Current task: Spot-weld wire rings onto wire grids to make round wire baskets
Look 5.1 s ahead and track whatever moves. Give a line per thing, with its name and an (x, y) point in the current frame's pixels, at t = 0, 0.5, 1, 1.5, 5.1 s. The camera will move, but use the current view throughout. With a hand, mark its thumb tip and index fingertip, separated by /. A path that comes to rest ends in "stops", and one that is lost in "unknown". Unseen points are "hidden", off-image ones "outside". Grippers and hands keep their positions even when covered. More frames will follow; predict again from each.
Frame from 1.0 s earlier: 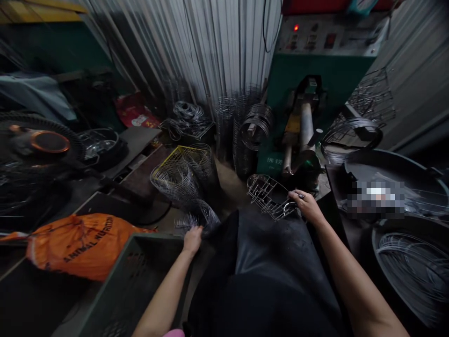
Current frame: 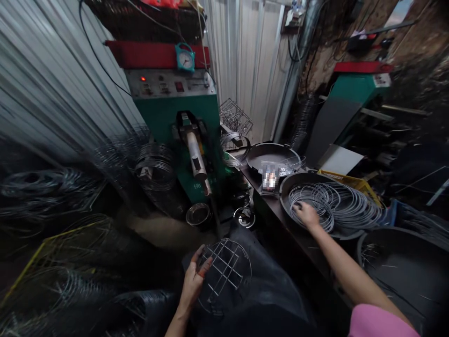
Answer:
round wire grid basket: (224, 273) (223, 268) (223, 268) (223, 268) (220, 265)
left hand: (207, 257)/(204, 245) (198, 234)/(195, 227) (182, 191)/(167, 180) (181, 188)/(162, 180) (207, 296)/(195, 262)
right hand: (293, 208)/(294, 207) (326, 212)/(336, 213) (324, 216)/(324, 218) (332, 219)/(335, 221) (248, 135)/(249, 134)

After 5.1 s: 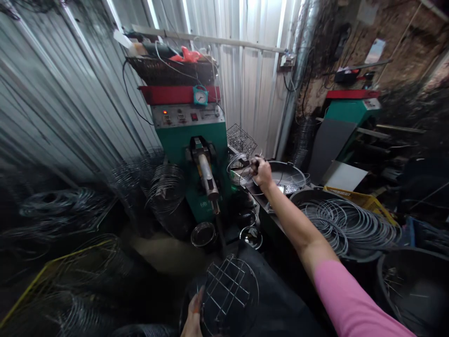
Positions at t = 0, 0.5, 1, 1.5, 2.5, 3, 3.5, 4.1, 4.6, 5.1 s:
plain wire ring: (242, 171) (246, 228) (267, 227) (212, 259) (233, 292) stops
right hand: (255, 157)/(256, 156) (251, 222)/(252, 218) (255, 221)/(262, 219) (235, 246)/(233, 251) (249, 259)/(249, 260) (249, 263)/(247, 262) (247, 264)/(243, 261) (251, 276)/(246, 264) (253, 277)/(246, 265) (255, 266)/(252, 260)

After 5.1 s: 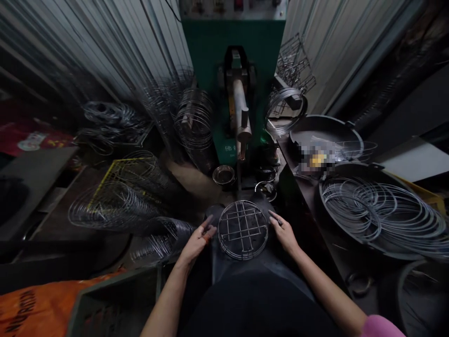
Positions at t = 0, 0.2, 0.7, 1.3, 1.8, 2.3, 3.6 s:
wire ring with two crossbars: hidden hidden hidden hidden (197, 196) (240, 217) (243, 228)
left hand: (216, 227)/(213, 217) (224, 225)/(221, 217) (224, 226)/(223, 217) (235, 253)/(220, 217) (173, 200)/(175, 193) (223, 215)/(219, 200) (224, 225)/(223, 214)
right hand: (269, 218)/(266, 212) (265, 220)/(262, 213) (264, 219)/(260, 211) (262, 222)/(259, 212) (256, 217)/(250, 214) (261, 208)/(256, 203) (261, 215)/(257, 209)

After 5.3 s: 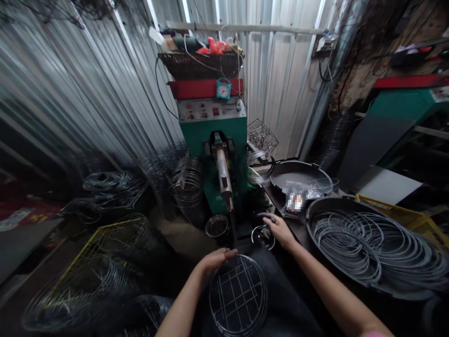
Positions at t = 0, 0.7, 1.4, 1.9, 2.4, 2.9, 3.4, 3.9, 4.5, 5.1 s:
round wire grid basket: (239, 294) (235, 273) (234, 274) (233, 287) (235, 305) (243, 272) (238, 240) (238, 243) (235, 237) (229, 227)
wire ring with two crossbars: (239, 292) (235, 272) (235, 273) (233, 285) hidden hidden hidden hidden hidden hidden
small curved metal hooks: hidden hidden hidden (260, 238) (262, 244) (275, 244) (256, 238) (246, 245) (242, 240) (236, 227)
left hand: (233, 251)/(236, 257) (216, 258)/(216, 247) (211, 253)/(217, 247) (232, 250)/(232, 258) (233, 278)/(233, 265) (235, 280)/(228, 251) (234, 255)/(229, 234) (235, 254)/(231, 233) (230, 246)/(227, 226) (225, 233)/(222, 216)
right hand: (264, 210)/(260, 206) (262, 158)/(260, 155) (266, 157)/(266, 156) (266, 244)/(266, 243) (268, 249)/(270, 248) (278, 253)/(279, 251) (257, 258)/(253, 246) (244, 249)/(237, 249) (238, 245)/(233, 242) (233, 230)/(230, 230)

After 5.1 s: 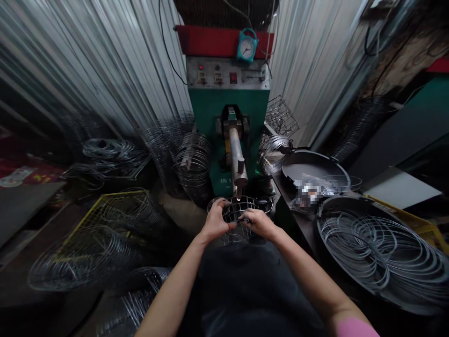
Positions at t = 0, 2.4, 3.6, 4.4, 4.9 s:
round wire grid basket: (237, 217) (235, 228) (222, 227) (230, 232) (237, 234)
small curved metal hooks: (246, 219) hidden hidden (271, 238) (273, 234)
left hand: (233, 223)/(231, 204) (228, 241)/(214, 218) (220, 241)/(210, 222) (228, 245)/(217, 225) (232, 246)/(224, 226)

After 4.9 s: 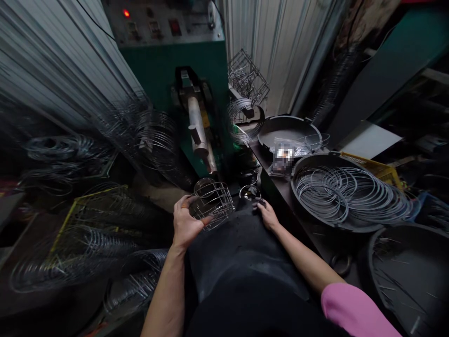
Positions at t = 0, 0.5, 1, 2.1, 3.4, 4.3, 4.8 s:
round wire grid basket: (213, 203) (212, 202) (202, 199) (217, 201) (213, 187) (214, 177) (207, 174)
small curved metal hooks: (251, 198) (254, 199) (252, 200) (229, 200) (220, 187) (240, 192) hidden
left hand: (210, 214)/(198, 198) (209, 212)/(196, 196) (201, 210)/(185, 196) (215, 210)/(207, 191) (211, 192)/(202, 176) (207, 178)/(196, 167) (200, 187)/(180, 172)
right hand: (257, 204)/(256, 201) (260, 200)/(260, 198) (255, 209)/(254, 207) (224, 206)/(217, 203) (218, 187)/(213, 186) (240, 194)/(242, 192) unknown

